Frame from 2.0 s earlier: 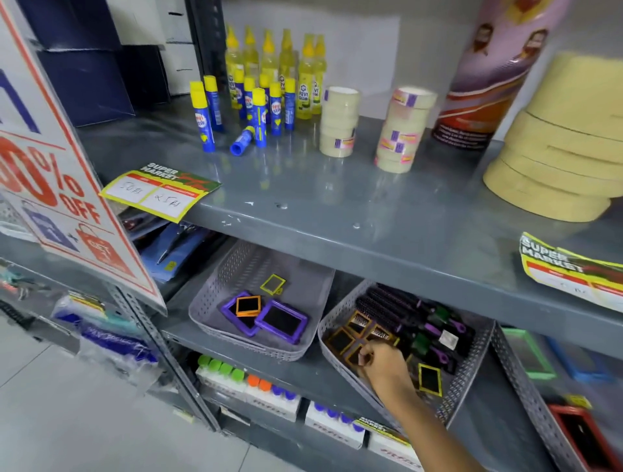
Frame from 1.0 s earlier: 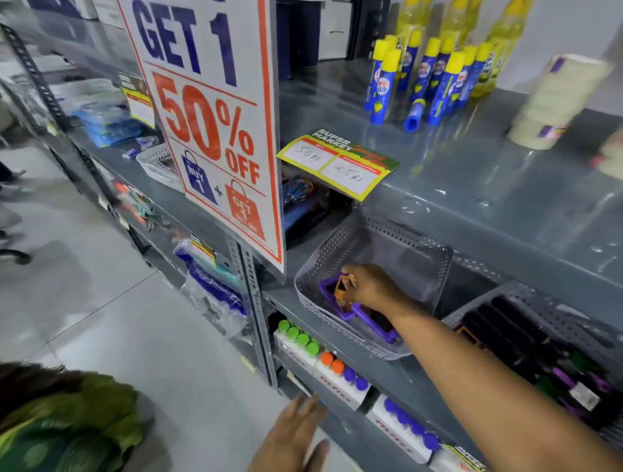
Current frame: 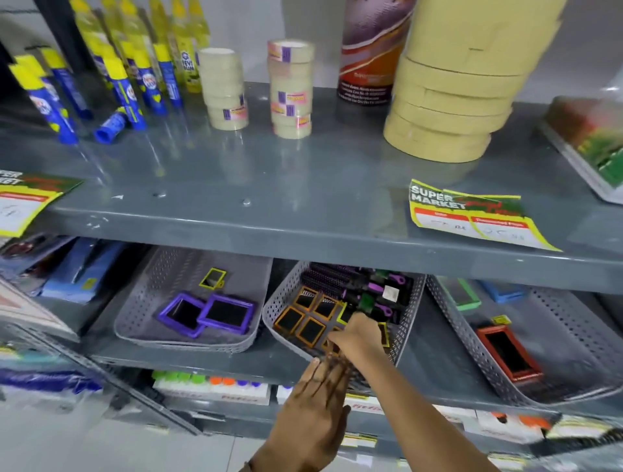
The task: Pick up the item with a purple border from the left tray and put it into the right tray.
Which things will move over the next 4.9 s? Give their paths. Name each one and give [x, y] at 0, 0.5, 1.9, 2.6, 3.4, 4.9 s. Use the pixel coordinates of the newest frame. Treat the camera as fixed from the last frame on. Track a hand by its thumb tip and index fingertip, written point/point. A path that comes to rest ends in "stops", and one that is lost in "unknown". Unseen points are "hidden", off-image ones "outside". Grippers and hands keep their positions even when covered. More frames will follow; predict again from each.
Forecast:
small yellow-framed mirror: [212, 278] [212, 278] [343, 327] [356, 351] hidden [361, 355]
purple-framed mirror: [227, 313] [227, 313] [227, 313] [227, 313] [212, 313] [577, 342]
left hand: [347, 410]/[348, 371] [314, 395]/[309, 350] [341, 412]/[333, 370] [356, 417]/[351, 375] [231, 375]/[218, 341] [554, 450]/[542, 400]
right hand: [333, 340]/[345, 338] [328, 335]/[344, 336] [341, 346]/[341, 330] [376, 357]/[367, 358] [225, 331]/[225, 302] [547, 360]/[557, 347]

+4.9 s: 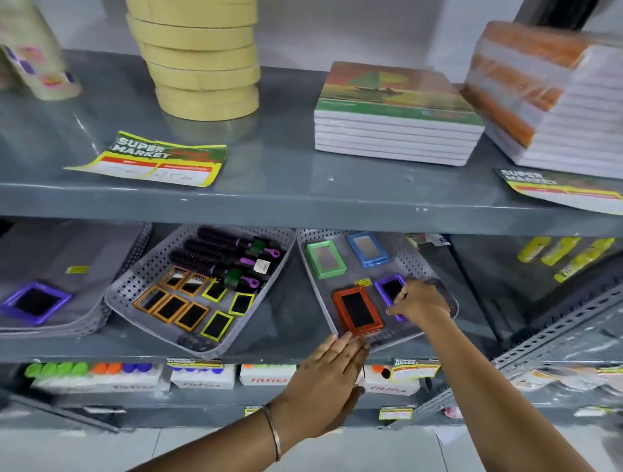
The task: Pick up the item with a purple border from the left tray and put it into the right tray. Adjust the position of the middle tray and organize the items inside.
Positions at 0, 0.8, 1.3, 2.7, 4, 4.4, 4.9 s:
purple-framed mirror: [393, 292] [352, 300] hidden hidden hidden hidden hidden
purple-framed mirror: [35, 303] [35, 303] [32, 302] [400, 297] [388, 300] stops
left hand: [360, 387]/[361, 346] [149, 332]/[145, 294] [61, 366]/[63, 334] [360, 401]/[363, 354] [310, 301]/[323, 286] [216, 271]/[204, 238] [129, 284]/[141, 268]
right hand: [386, 313]/[399, 301] [204, 272]/[214, 258] [13, 319]/[32, 300] [391, 307]/[408, 296] [435, 322]/[428, 319] [339, 328]/[356, 292] [237, 334]/[264, 291]

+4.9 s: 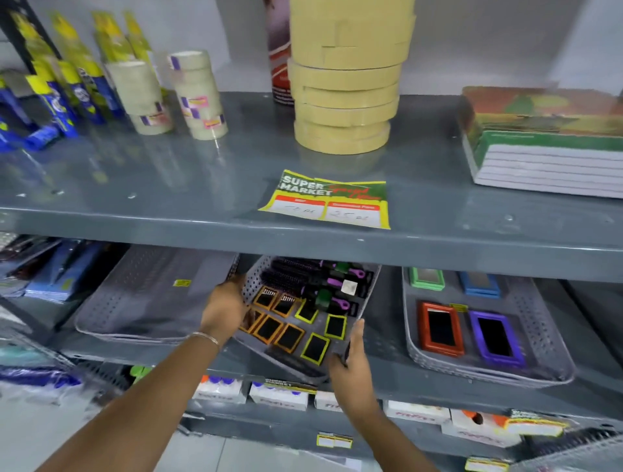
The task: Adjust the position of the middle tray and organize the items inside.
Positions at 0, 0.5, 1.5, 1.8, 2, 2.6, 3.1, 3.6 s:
small orange-framed mirror: [289, 337] [312, 336] stops
small yellow-framed mirror: [315, 348] [339, 335] [340, 335] [340, 335] [340, 335] [340, 335] hidden hidden
small yellow-framed mirror: [335, 326] [347, 309] [342, 306] [344, 306] [342, 308] [340, 310] hidden hidden
left hand: [232, 302]/[241, 286] [236, 322]/[248, 293] [273, 366]/[291, 362] [262, 365]/[291, 353] [265, 361]/[290, 349] [268, 362]/[294, 348] [269, 361]/[296, 340] [268, 364]/[294, 346]
right hand: [336, 362]/[362, 319] [365, 329]/[375, 293] [350, 309]/[342, 312] [348, 317]/[345, 315] [334, 315]/[340, 309] [332, 313]/[339, 303] [328, 322]/[318, 325] [332, 324]/[312, 321]

